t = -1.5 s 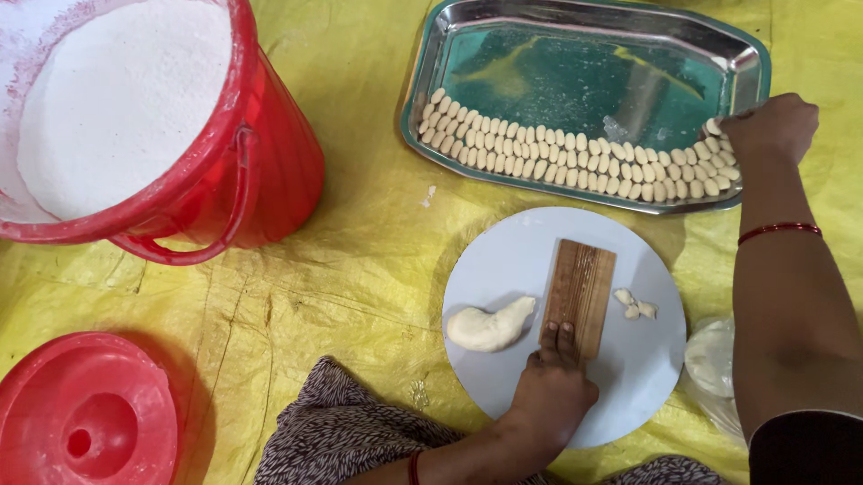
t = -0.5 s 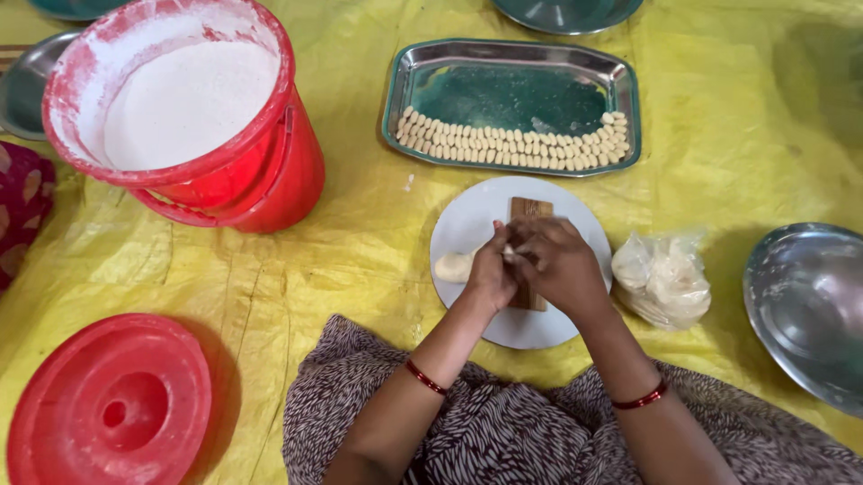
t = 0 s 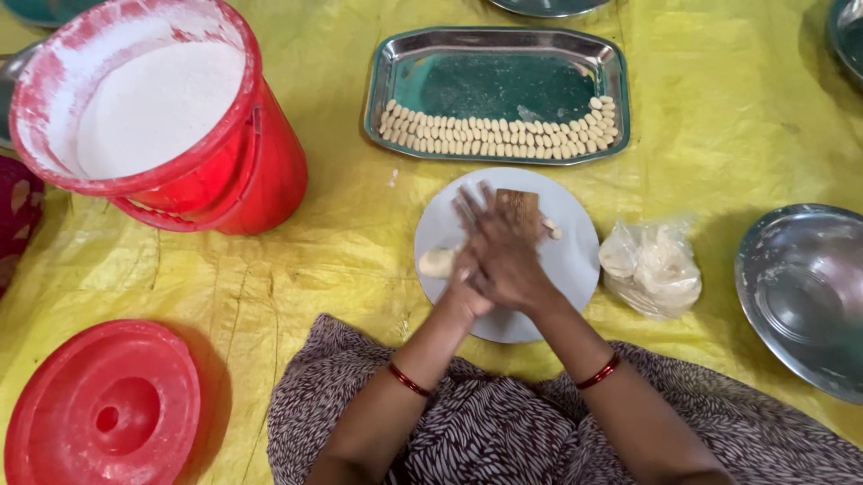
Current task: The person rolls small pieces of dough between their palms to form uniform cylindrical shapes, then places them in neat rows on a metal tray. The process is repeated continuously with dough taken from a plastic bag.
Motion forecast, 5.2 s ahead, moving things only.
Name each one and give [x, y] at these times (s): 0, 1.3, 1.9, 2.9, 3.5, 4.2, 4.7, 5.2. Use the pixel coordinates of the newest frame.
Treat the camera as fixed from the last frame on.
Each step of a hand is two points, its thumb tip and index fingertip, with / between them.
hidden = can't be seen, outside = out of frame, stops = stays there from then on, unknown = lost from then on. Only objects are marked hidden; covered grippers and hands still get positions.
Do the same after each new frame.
small dough piece: hidden hidden hidden hidden [536, 255] [523, 242] [541, 215] [520, 232]
left hand: [481, 223]/[516, 206] [461, 234]/[520, 206] [466, 232]/[501, 204] [484, 229]/[507, 247] [504, 219]/[532, 227] [518, 242]/[518, 227] [512, 241]/[513, 224] [518, 294]/[513, 274]
right hand: [446, 270]/[448, 205] [443, 296]/[448, 222] [453, 267]/[482, 201] [439, 306]/[445, 229] [599, 223]/[549, 162] [549, 214]/[533, 179] [545, 219]/[545, 211] [516, 234]/[520, 226]

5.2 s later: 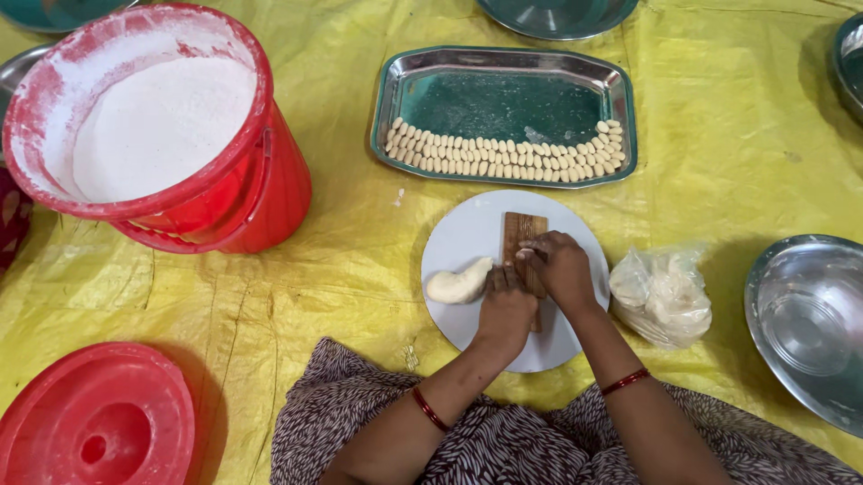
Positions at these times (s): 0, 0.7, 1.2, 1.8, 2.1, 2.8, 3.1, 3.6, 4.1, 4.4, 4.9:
small dough piece: [525, 253] [527, 249] [531, 233] [607, 146] [609, 140] [613, 127] [607, 128] [599, 128] [604, 142] stops
left hand: [522, 316]/[517, 294] [522, 315]/[524, 308] [517, 317]/[524, 297] [527, 333]/[521, 313] [523, 333]/[516, 310] [522, 341]/[516, 319] [522, 344]/[516, 325] [522, 345]/[516, 327] [523, 345]/[517, 322] stops
right hand: [521, 255]/[524, 246] [526, 244]/[543, 230] [535, 215]/[541, 213] [607, 148]/[607, 142] [615, 117]/[629, 115] [614, 119]/[638, 120] [606, 118]/[631, 119] [602, 123]/[607, 119] [603, 138]/[621, 134] [604, 138]/[621, 135] [602, 135]/[613, 133]

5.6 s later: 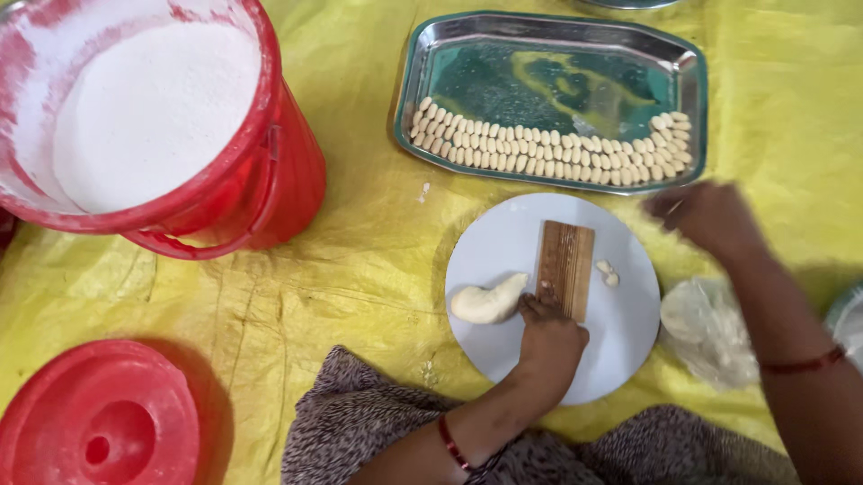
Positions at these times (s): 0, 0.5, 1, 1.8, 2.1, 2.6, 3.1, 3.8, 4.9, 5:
small dough piece: [611, 279] [611, 278] hidden hidden hidden hidden [519, 313] [555, 264] [561, 250] [563, 245]
left hand: [556, 338]/[557, 317] [564, 272]/[568, 260] [536, 253]/[575, 235] [487, 251]/[527, 215] [483, 236]/[536, 214] [481, 249]/[561, 266] [496, 239]/[560, 243] [519, 229]/[537, 222] [543, 313]/[547, 313] [545, 312]/[548, 314]
right hand: [657, 212]/[653, 204] [607, 271]/[616, 264] [496, 302]/[487, 249] [494, 311]/[519, 227] [473, 315]/[488, 248] [489, 344]/[492, 252] [600, 276]/[542, 237] [550, 266]/[552, 250] [558, 243]/[582, 221] [561, 233]/[582, 216]

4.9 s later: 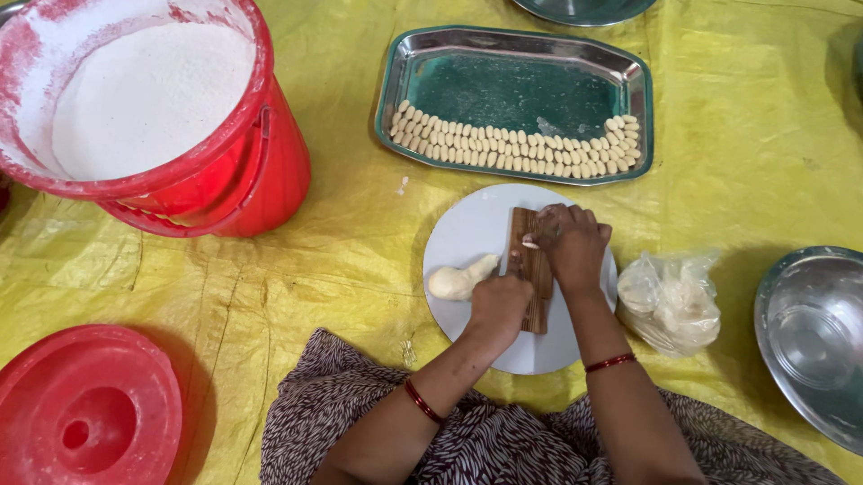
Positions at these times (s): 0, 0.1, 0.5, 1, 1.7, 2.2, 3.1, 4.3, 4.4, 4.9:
small dough piece: [530, 242] [532, 239] [533, 238] [619, 135] [604, 137] [605, 137] hidden hidden hidden hidden
left hand: [516, 304]/[519, 304] [517, 303]/[521, 305] [515, 307]/[521, 309] [514, 325]/[522, 327] [512, 333]/[517, 332] [512, 331]/[518, 328] [483, 221]/[480, 217] [438, 209]/[447, 234] [421, 202]/[430, 225] [417, 211]/[421, 213]
right hand: [528, 239]/[549, 218] [530, 229]/[549, 213] [536, 250]/[542, 233] [616, 137]/[622, 136] [607, 135]/[619, 135] [626, 122]/[636, 128] [527, 260]/[518, 261] [475, 316]/[450, 266] [465, 322]/[434, 281] [509, 274]/[497, 245]

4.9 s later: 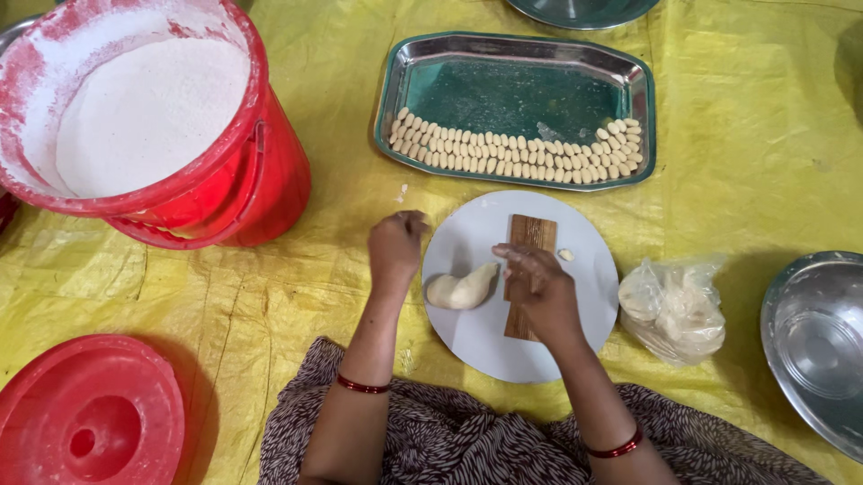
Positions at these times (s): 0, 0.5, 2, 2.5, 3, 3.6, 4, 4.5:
left hand: [418, 217]/[422, 219] [489, 251]/[486, 257] [501, 261]/[504, 259] [484, 241]/[483, 204] [490, 243]/[530, 233] [495, 275]/[548, 261] [485, 263]/[545, 256] [483, 255]/[508, 290]
right hand: [510, 280]/[498, 251] [520, 270]/[512, 250] [524, 267]/[574, 217] [563, 258]/[566, 247] [482, 283]/[503, 215] [470, 300]/[487, 225] [460, 313]/[457, 238] [466, 330]/[451, 248]

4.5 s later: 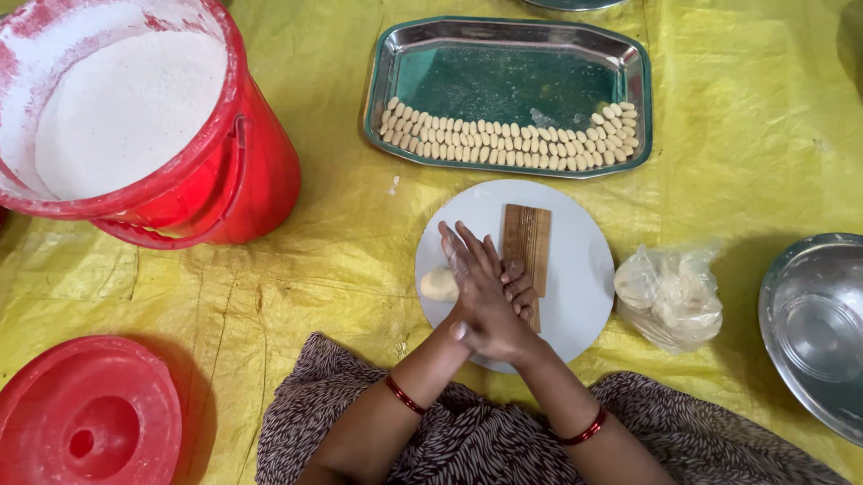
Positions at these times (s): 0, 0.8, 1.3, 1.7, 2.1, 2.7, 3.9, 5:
large dough lump: [440, 284] [440, 284] [440, 284] [440, 284] [440, 284] [440, 284] [440, 284] [473, 276]
small dough piece: hidden [472, 287] [526, 251] [527, 247] [532, 226] [532, 239] [595, 135] hidden
left hand: [480, 244]/[505, 279] [432, 210]/[487, 193] [519, 287]/[506, 247] [505, 296]/[512, 260] [514, 307]/[508, 287] [513, 316]/[505, 297] [502, 320]/[500, 309] [486, 269]/[483, 248]
right hand: [461, 322]/[445, 238] [475, 296]/[476, 274] [529, 250]/[532, 241] [523, 248]/[539, 219] [529, 220]/[545, 204] [534, 250]/[539, 232] [597, 130]/[609, 126] [520, 268]/[517, 250]

